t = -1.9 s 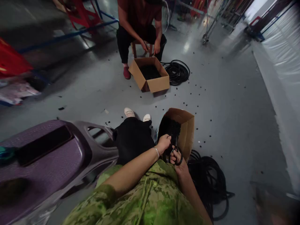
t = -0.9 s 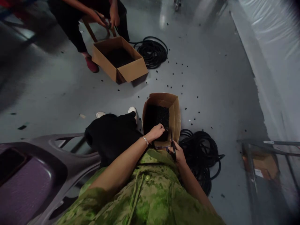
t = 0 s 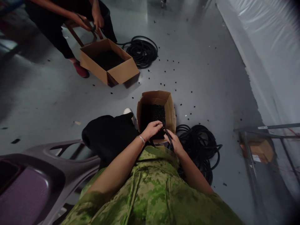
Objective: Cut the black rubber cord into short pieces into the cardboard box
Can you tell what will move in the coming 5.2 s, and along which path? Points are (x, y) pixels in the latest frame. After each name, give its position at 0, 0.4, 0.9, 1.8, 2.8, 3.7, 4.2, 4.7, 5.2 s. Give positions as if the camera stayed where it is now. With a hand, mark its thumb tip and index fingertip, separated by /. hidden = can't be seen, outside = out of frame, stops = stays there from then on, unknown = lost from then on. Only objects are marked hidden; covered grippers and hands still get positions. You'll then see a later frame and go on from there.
right hand: (164, 136)/(163, 130) (163, 134)/(162, 129) (160, 136)/(159, 133) (159, 132)/(159, 134) (158, 137)/(158, 131) (158, 134)/(159, 133) stops

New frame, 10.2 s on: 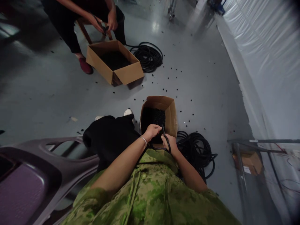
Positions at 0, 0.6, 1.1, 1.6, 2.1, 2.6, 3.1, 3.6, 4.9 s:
left hand: (163, 128)/(161, 131) (163, 127)/(162, 132) (164, 127)/(162, 131) (163, 128)/(161, 131) (162, 127)/(163, 128) (163, 122)/(160, 126) (164, 125)/(162, 127) stops
right hand: (161, 136)/(161, 137) (161, 134)/(160, 134) (162, 136)/(161, 137) (162, 136)/(161, 140) (163, 135)/(161, 138) (163, 136)/(162, 132) stops

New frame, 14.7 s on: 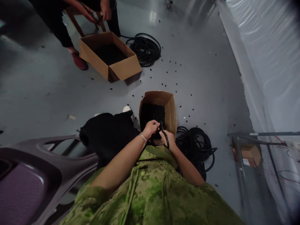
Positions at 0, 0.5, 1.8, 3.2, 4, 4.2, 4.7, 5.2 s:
right hand: (160, 131)/(159, 134) (160, 132)/(159, 135) (159, 133)/(159, 136) (162, 132)/(161, 128) (164, 134)/(164, 131) (162, 135)/(162, 133) (161, 135)/(160, 133) (160, 131)/(159, 130)

